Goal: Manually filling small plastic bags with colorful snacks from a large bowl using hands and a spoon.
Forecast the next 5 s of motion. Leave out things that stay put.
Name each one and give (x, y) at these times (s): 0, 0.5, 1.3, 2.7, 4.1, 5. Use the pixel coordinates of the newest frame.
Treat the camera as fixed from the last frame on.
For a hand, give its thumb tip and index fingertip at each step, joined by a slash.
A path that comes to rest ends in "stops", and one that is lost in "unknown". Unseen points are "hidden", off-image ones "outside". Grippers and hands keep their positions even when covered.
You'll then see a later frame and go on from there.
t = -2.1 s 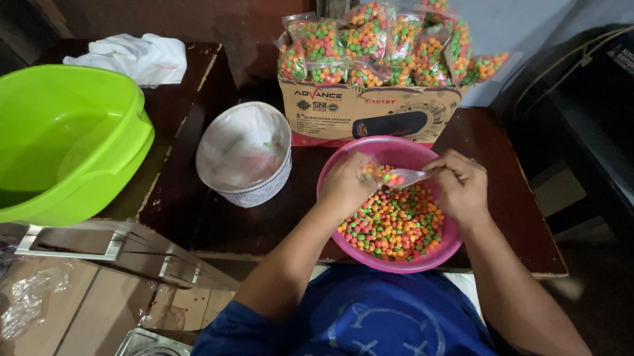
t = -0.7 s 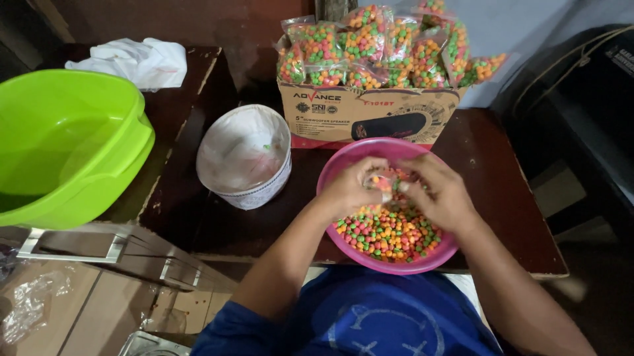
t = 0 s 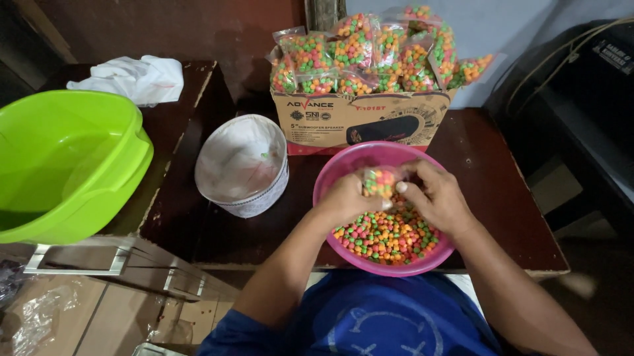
small clear plastic snack bag: (379, 186) (380, 191) (381, 200) (378, 188) (385, 193) (385, 206)
left hand: (386, 208)/(382, 181) (387, 218)/(381, 190) (383, 197)/(383, 190) (377, 187)/(376, 172) (387, 208)/(383, 186) (379, 195)/(378, 194)
right hand: (399, 185)/(399, 171) (395, 187)/(393, 182) (391, 192)/(389, 192) (386, 200)/(385, 170) (396, 188)/(397, 171) (389, 194)/(391, 194)

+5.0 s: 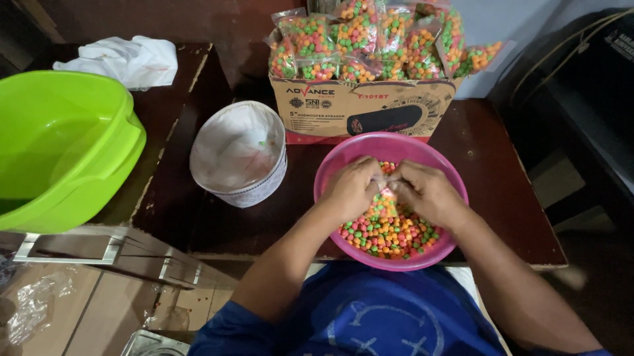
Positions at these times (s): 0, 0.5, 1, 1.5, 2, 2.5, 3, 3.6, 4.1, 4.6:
small clear plastic snack bag: (384, 198) (384, 192) (379, 189) (388, 174) (432, 84) outside outside stops
left hand: (378, 186)/(377, 185) (378, 185)/(379, 178) (374, 182)/(373, 178) (377, 171)/(371, 141) (360, 203)/(353, 179) (361, 217)/(355, 201) (358, 217)/(353, 202) (352, 198)/(348, 180) (268, 164)/(252, 157) (227, 124)/(230, 125)
right hand: (389, 185)/(391, 185) (394, 179)/(395, 178) (396, 179)/(397, 175) (414, 161)/(414, 162) (468, 87)/(473, 97) outside (442, 3)/outside (418, 153)/(419, 156) (393, 198)/(388, 191) (390, 203)/(387, 199)

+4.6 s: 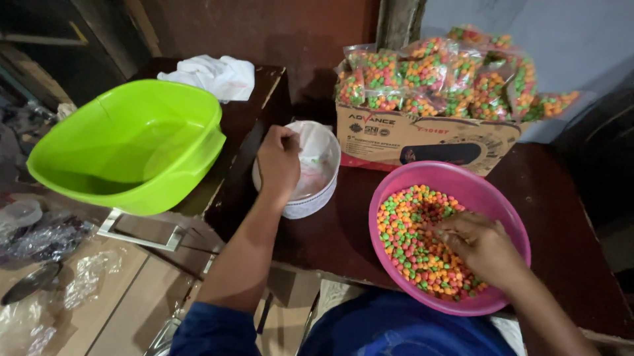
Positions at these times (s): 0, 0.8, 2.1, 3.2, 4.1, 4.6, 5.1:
small clear plastic snack bag: (296, 138) (433, 226) (436, 223) (436, 219) (435, 225) (422, 195) (413, 191)
left hand: (291, 139)/(294, 140) (439, 219)/(442, 192) (442, 224)/(442, 223) (432, 218)/(440, 203) (430, 236)/(433, 221) (439, 217)/(417, 198) (433, 208)/(412, 184)
right hand: (440, 235)/(436, 230) (444, 219)/(442, 212) (451, 217)/(450, 215) (426, 238)/(424, 222) (424, 253)/(422, 239) (461, 234)/(457, 230) (444, 242)/(439, 237)

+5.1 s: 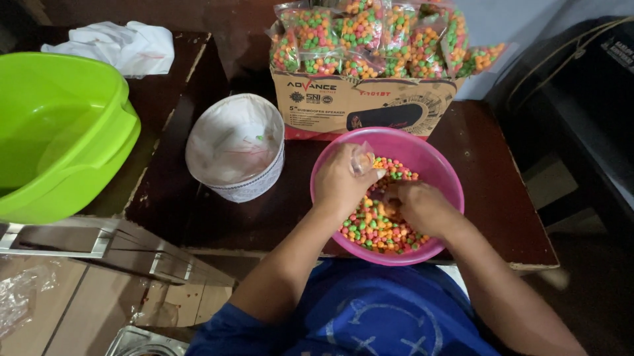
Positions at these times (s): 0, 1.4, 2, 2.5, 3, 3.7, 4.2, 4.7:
translucent plastic spoon: (384, 197) (399, 170) (397, 179) (401, 170) (389, 177) (390, 191) (409, 168) (409, 156)
small clear plastic snack bag: (362, 161) (369, 171) (364, 171) (379, 178) (380, 182) (368, 164) (373, 174) (370, 172)
left hand: (381, 176)/(360, 154) (382, 183)/(361, 169) (365, 173)/(357, 163) (380, 196)/(368, 176) (391, 200)/(381, 178) (374, 176)/(364, 163) (377, 187)/(371, 171) (375, 183)/(368, 169)
right hand: (395, 208)/(391, 204) (420, 172)/(418, 166) (417, 169)/(407, 165) (425, 163)/(412, 159) (402, 172)/(403, 177) (400, 183)/(396, 184) (431, 164)/(422, 162) (434, 159)/(430, 158)

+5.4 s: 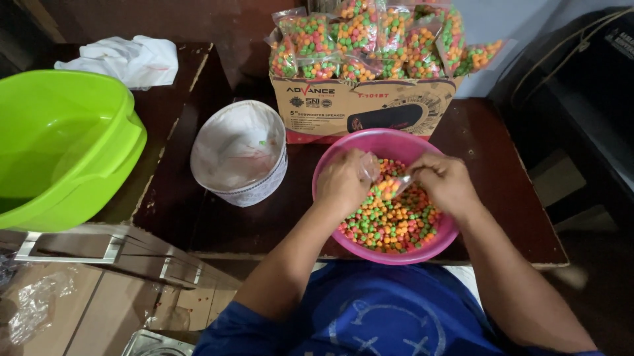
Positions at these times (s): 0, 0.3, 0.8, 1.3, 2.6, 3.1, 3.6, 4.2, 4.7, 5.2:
translucent plastic spoon: (400, 184) (408, 173) (408, 163) (391, 195) (397, 184) (390, 178) (384, 202) (403, 179) (398, 174) (397, 174)
small clear plastic snack bag: (369, 168) (375, 183) (375, 178) (358, 157) (364, 168) (377, 184) (350, 154) (362, 164) (373, 181) (365, 168)
left hand: (368, 181)/(363, 163) (370, 191)/(368, 178) (377, 188)/(373, 177) (379, 173)/(364, 157) (375, 183)/(367, 167) (377, 197)/(372, 180) (368, 163)/(354, 149) (374, 182)/(364, 167) (375, 196)/(372, 179) (373, 181)/(365, 163)
right hand: (419, 174)/(407, 173) (432, 164)/(419, 164) (434, 162)/(427, 161) (399, 189)/(393, 183) (417, 178)/(405, 174) (406, 178)/(403, 179) (392, 200)/(381, 201) (422, 169)/(411, 169) (421, 170)/(411, 167) (415, 173)/(411, 170)

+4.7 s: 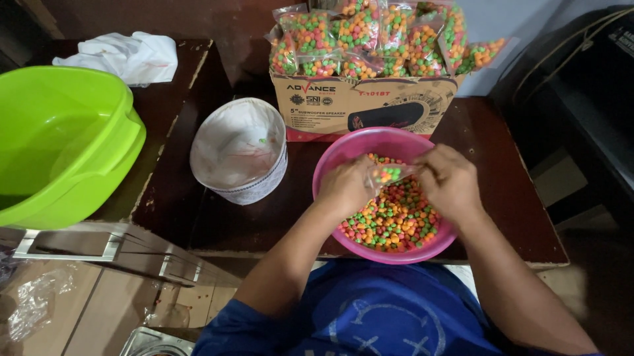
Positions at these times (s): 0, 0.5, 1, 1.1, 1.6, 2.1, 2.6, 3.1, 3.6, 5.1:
translucent plastic spoon: (399, 172) (399, 172) (394, 186) (398, 181) (396, 169) (385, 201) (401, 180) (411, 171) (396, 171) (394, 192)
small clear plastic snack bag: (374, 179) (366, 166) (365, 162) (365, 162) (377, 176) (366, 163) (366, 163) (373, 177) (375, 181) (358, 157)
left hand: (376, 195)/(373, 177) (374, 179)/(366, 161) (374, 177)/(364, 159) (373, 176)/(363, 160) (383, 196)/(376, 176) (373, 180)/(365, 160) (372, 177)/(365, 161) (377, 187)/(375, 173) (377, 192)/(372, 177) (375, 174)/(360, 155)
right hand: (422, 169)/(412, 166) (417, 172)/(412, 168) (415, 175)/(404, 176) (421, 172)/(408, 171) (422, 165)/(413, 168) (397, 202)/(383, 204) (422, 172)/(410, 172) (440, 163)/(426, 162) (429, 168)/(420, 172) (409, 181)/(399, 179)

